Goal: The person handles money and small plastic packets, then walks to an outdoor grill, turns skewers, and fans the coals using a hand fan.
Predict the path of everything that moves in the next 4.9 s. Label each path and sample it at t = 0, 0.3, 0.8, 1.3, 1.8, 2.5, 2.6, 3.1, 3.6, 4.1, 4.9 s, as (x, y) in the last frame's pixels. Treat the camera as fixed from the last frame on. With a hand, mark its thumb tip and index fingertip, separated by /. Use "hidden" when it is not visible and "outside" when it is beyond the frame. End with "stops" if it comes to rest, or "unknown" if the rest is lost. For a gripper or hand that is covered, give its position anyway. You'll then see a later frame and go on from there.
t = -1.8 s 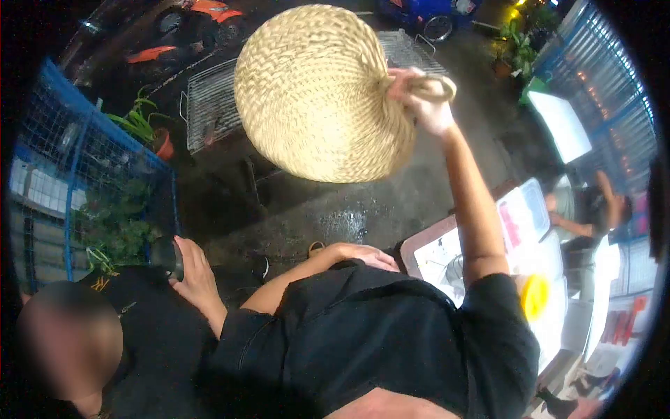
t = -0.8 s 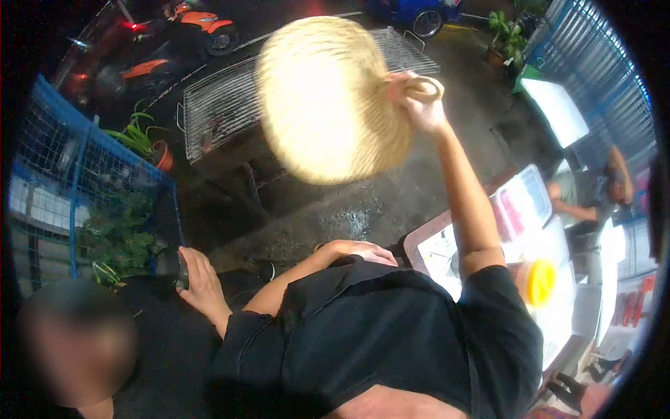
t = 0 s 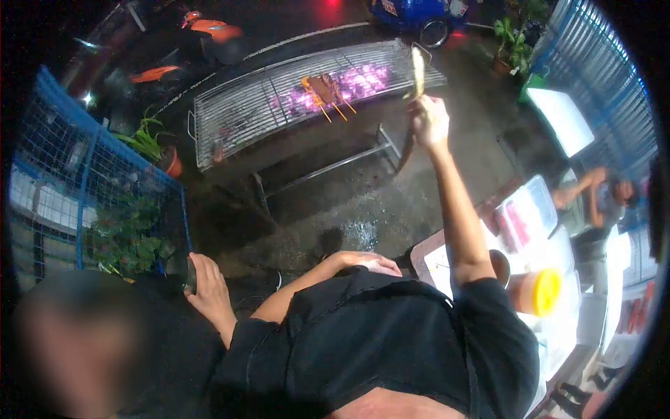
woven straw hand fan: (416, 94) (430, 95) (331, 102) (411, 88) (372, 94) (410, 96) (383, 100) (406, 94) (360, 88) (361, 85) (355, 83)
orange meat skewer: (313, 94) (313, 94) (313, 94) (313, 94) (313, 94) (313, 94) (313, 94) (313, 94) (311, 91) (310, 88) (301, 81)
left hand: (393, 277)/(400, 278) (396, 279)/(401, 279) (395, 279)/(401, 279) (398, 274)/(403, 275) (401, 273)/(404, 275) (396, 261)/(397, 255) (386, 242)/(389, 237) (331, 156)/(333, 154) (322, 121)/(327, 119) (320, 115)/(328, 112) (326, 121)/(328, 119)
right hand: (411, 114)/(408, 100) (421, 99)/(415, 87) (396, 89)/(391, 75) (409, 96)/(406, 81) (421, 98)/(417, 88) (418, 101)/(415, 92) (410, 110)/(406, 99) (421, 113)/(420, 101) (420, 105)/(420, 97) (408, 103)/(408, 96) (414, 94)/(410, 81)

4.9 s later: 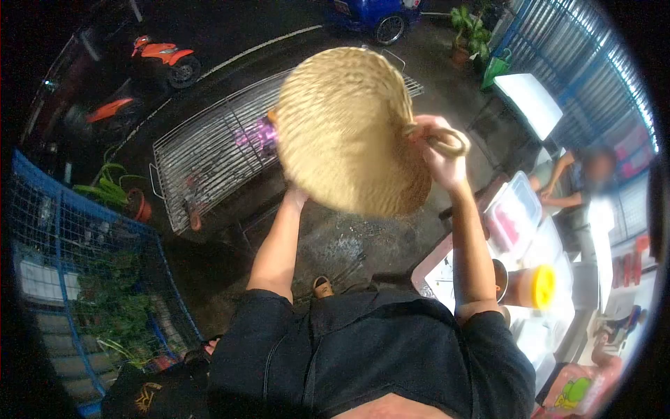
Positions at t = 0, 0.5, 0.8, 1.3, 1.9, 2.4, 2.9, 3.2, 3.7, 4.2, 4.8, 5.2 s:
woven straw hand fan: (353, 133) (354, 138) (394, 124) (349, 160) (327, 212) (413, 164) (337, 201) (335, 191) (431, 133) (338, 190) (355, 164) (346, 173)
orange meat skewer: (273, 117) (284, 131) stops
left hand: (307, 161)/(308, 156) (312, 205)/(314, 200) (303, 292)/(302, 283) (330, 293)/(332, 289) (327, 307)/(327, 303) (331, 308)/(328, 305) (333, 314)/(330, 309) (333, 315)/(330, 310) (336, 317)/(332, 312) (335, 313)/(330, 307) (339, 308)/(331, 303) (338, 305)/(329, 300)
right hand: (423, 143)/(420, 130) (411, 154)/(405, 136) (414, 148)/(408, 132) (417, 161)/(416, 152) (415, 187)/(412, 181) (419, 180)/(416, 169) (422, 176)/(417, 161) (427, 168)/(418, 149) (428, 132)/(426, 118) (416, 158)/(411, 144) (413, 152)/(410, 137) (417, 159)/(413, 146)

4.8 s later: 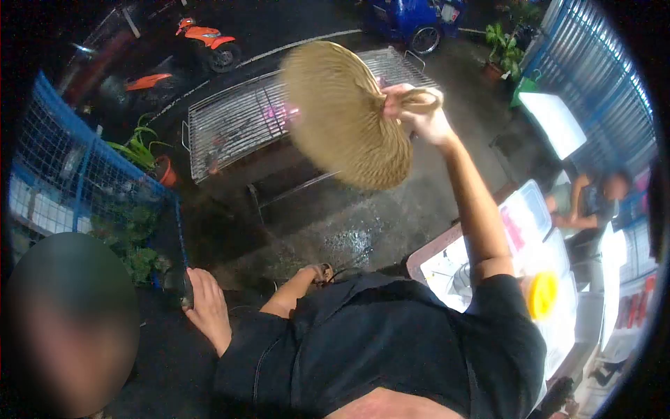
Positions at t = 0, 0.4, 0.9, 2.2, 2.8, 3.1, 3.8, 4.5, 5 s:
woven straw hand fan: (345, 115) (336, 122) (380, 102) (277, 89) (271, 96) (264, 93) (227, 100) (264, 103) (237, 109)
left hand: (329, 281)/(323, 276) (328, 276)/(320, 272) (372, 160)/(375, 121) (234, 81)/(229, 75) (231, 89)/(226, 85) (222, 89)/(217, 87) (220, 97)/(207, 95) (220, 104)/(204, 100) (219, 109)/(206, 106)
right hand: (396, 110)/(394, 97) (400, 116)/(395, 103) (400, 122)/(398, 114) (382, 256)/(381, 252) (388, 271)/(386, 268) (386, 273)/(384, 271) (380, 251)/(380, 249) (399, 247)/(398, 243) (392, 238)/(389, 235)

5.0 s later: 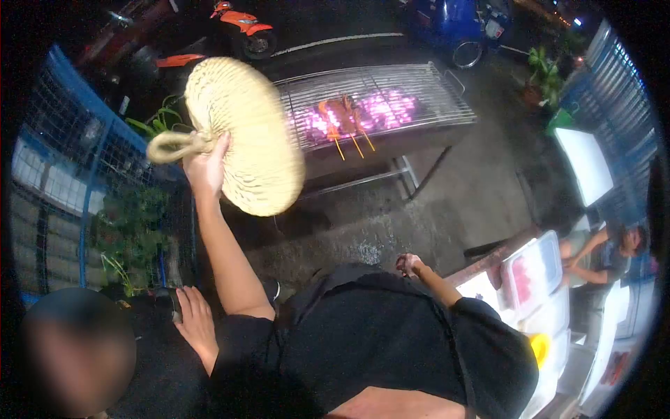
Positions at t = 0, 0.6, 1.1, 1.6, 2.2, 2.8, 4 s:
woven straw hand fan: (245, 136) (249, 140) (242, 166) (227, 191) stops
left hand: (224, 137)/(211, 129) (218, 142)/(210, 132) (225, 176)/(197, 171) (205, 211)/(177, 207) stops
right hand: (399, 271)/(397, 267) (380, 242)/(380, 241) (363, 148)/(367, 147) (360, 133)/(362, 141) (360, 136)/(361, 141) (338, 149)/(346, 154) (338, 151)/(343, 151)

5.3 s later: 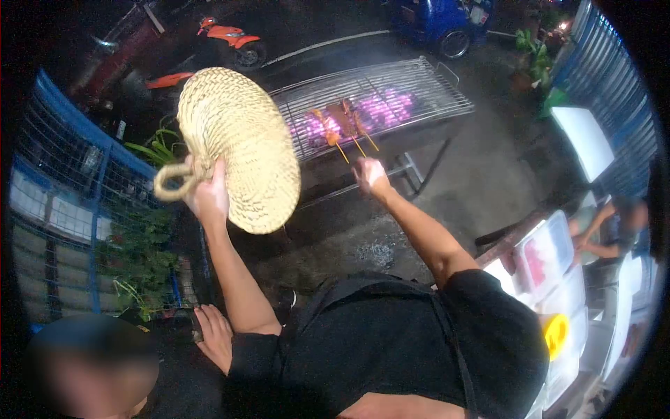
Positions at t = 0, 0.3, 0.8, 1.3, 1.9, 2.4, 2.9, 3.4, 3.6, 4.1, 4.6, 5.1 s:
woven straw hand fan: (239, 150) (232, 179) (229, 186) (276, 135) (279, 137) (277, 143) (243, 153) (239, 186) (234, 186) (235, 191) (241, 190) (234, 145)
left hand: (223, 162)/(199, 154) (209, 193)/(181, 192) (206, 199)/(181, 196) (227, 134)/(217, 129) (232, 136)/(223, 125) (223, 146)/(212, 136) (220, 163)/(206, 149) (214, 194)/(187, 189) (209, 201)/(183, 198) (211, 204)/(184, 202) (214, 197)/(186, 198) (227, 152)/(214, 141)
right hand: (353, 168)/(358, 168) (346, 153)/(347, 156) (345, 154)/(348, 156) (378, 256)/(380, 252) (411, 274)/(408, 272) (413, 276)/(412, 275) (392, 191)/(395, 189) (371, 149)/(377, 148) (370, 146)/(376, 145) (370, 143)/(370, 147) (378, 154)/(384, 156) (407, 280)/(407, 278)

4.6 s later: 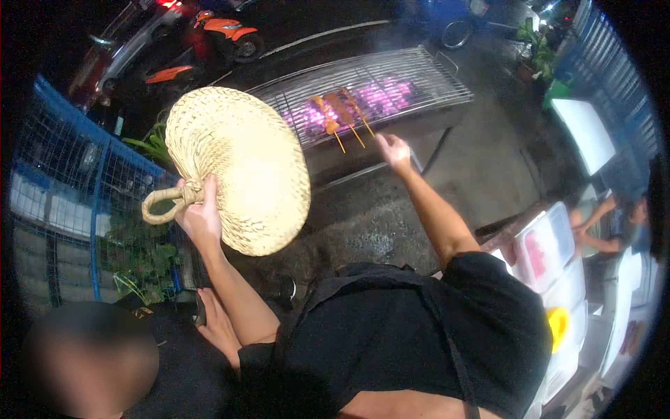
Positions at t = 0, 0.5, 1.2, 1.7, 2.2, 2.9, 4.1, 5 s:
woven straw hand fan: (240, 170) (233, 126) (265, 118) (251, 122) (263, 114) (236, 133) stops
left hand: (212, 176)/(184, 179) (226, 133)/(213, 122) (225, 117)/(219, 108) (227, 128)/(206, 123) (216, 121)/(205, 111) (216, 138)/(194, 129) (220, 133)/(201, 123) (219, 135)/(196, 128)
right hand: (376, 138)/(383, 141) (408, 268)/(407, 266) (414, 269)/(411, 266) (413, 271)/(413, 269) (413, 266)/(409, 262) stops

